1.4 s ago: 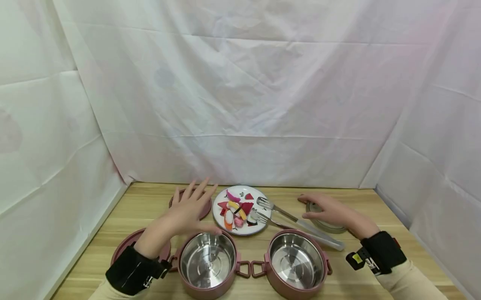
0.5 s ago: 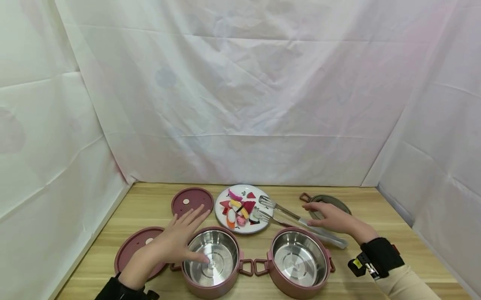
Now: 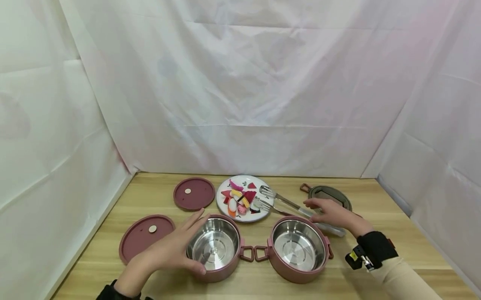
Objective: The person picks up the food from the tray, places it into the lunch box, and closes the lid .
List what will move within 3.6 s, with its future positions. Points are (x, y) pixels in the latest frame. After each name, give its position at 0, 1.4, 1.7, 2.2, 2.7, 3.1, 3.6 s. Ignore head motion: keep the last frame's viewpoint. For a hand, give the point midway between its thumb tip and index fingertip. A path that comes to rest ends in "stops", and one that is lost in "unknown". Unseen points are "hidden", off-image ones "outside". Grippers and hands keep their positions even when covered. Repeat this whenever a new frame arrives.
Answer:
metal tongs with grey handle: (299, 211) (287, 199) (285, 202) (281, 200) (282, 198) (285, 196) (284, 195)
right hand: (307, 213) (294, 203) (290, 204) (289, 203) (290, 202) (293, 200) (294, 199)

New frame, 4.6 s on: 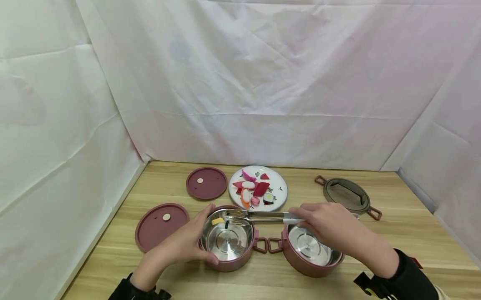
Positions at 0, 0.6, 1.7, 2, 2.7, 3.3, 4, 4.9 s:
metal tongs with grey handle: (283, 217) (273, 218) (296, 196) (301, 197) (300, 202) (298, 202) (300, 197) (288, 211)
small pink-topped sushi: (255, 202) (255, 202) (255, 202) (255, 202) (255, 202) (254, 200) (253, 193) (230, 211)
right hand: (295, 222) (282, 220) (299, 200) (306, 201) (307, 205) (307, 204) (308, 202) (297, 215)

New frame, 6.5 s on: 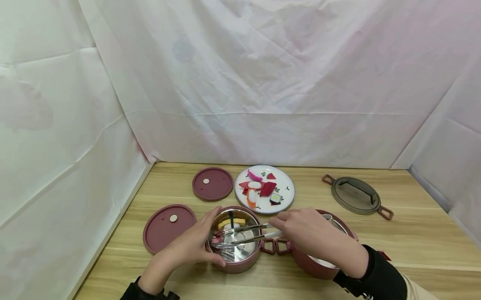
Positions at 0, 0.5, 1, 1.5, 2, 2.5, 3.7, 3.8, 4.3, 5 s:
metal tongs with grey handle: (269, 230) (270, 230) (288, 213) (297, 198) (297, 194) (294, 198) (293, 199) (294, 199) (294, 199) (291, 194)
right hand: (277, 234) (279, 233) (296, 216) (305, 202) (305, 197) (301, 203) (299, 204) (300, 204) (298, 204) (294, 199)

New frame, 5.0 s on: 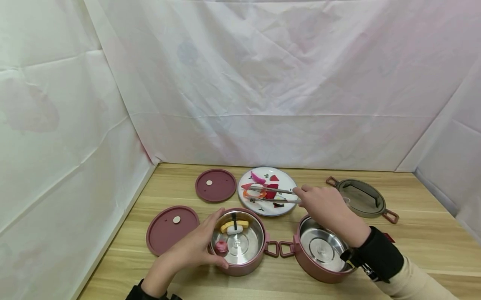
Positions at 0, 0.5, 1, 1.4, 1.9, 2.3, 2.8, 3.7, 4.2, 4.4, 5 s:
metal tongs with grey handle: (295, 197) (295, 197) (298, 197) (296, 204) (294, 217) (286, 227) (283, 233) stops
orange shrimp sushi: (253, 194) (254, 193) (251, 191) (243, 197) (239, 213) (235, 227) (235, 235) stops
right hand: (298, 202) (300, 202) (302, 202) (301, 208) (300, 222) (292, 232) (291, 235) stops

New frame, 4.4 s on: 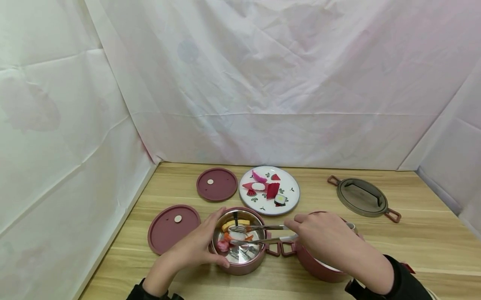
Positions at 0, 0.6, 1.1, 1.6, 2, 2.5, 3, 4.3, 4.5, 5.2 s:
metal tongs with grey handle: (283, 233) (284, 232) (291, 227) (308, 210) (316, 199) (320, 199) (322, 201) (321, 205) (321, 204) (320, 201)
right hand: (293, 236) (293, 237) (297, 233) (311, 216) (322, 204) (328, 203) (328, 207) (326, 212) (326, 211) (325, 207)

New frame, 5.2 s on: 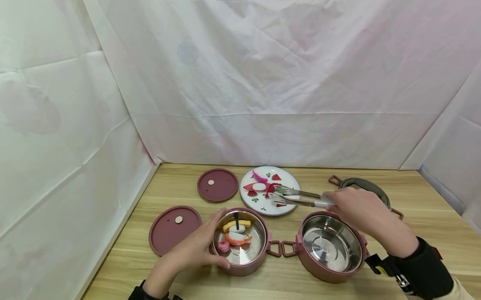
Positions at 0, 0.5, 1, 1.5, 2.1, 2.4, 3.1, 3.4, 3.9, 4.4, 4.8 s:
metal tongs with grey handle: (321, 201) (317, 202) (305, 214) (298, 224) (291, 234) (289, 237) (285, 238) (285, 238) (286, 238) (288, 236) (294, 228)
green-topped sushi roll: (277, 196) (267, 196) (250, 211) (243, 226) (236, 243) (236, 247) (236, 250) (237, 250) (236, 251) stops
right hand: (326, 207) (321, 207) (308, 219) (302, 228) (294, 238) (293, 241) (291, 243) (290, 242) (290, 243) (291, 241) (297, 232)

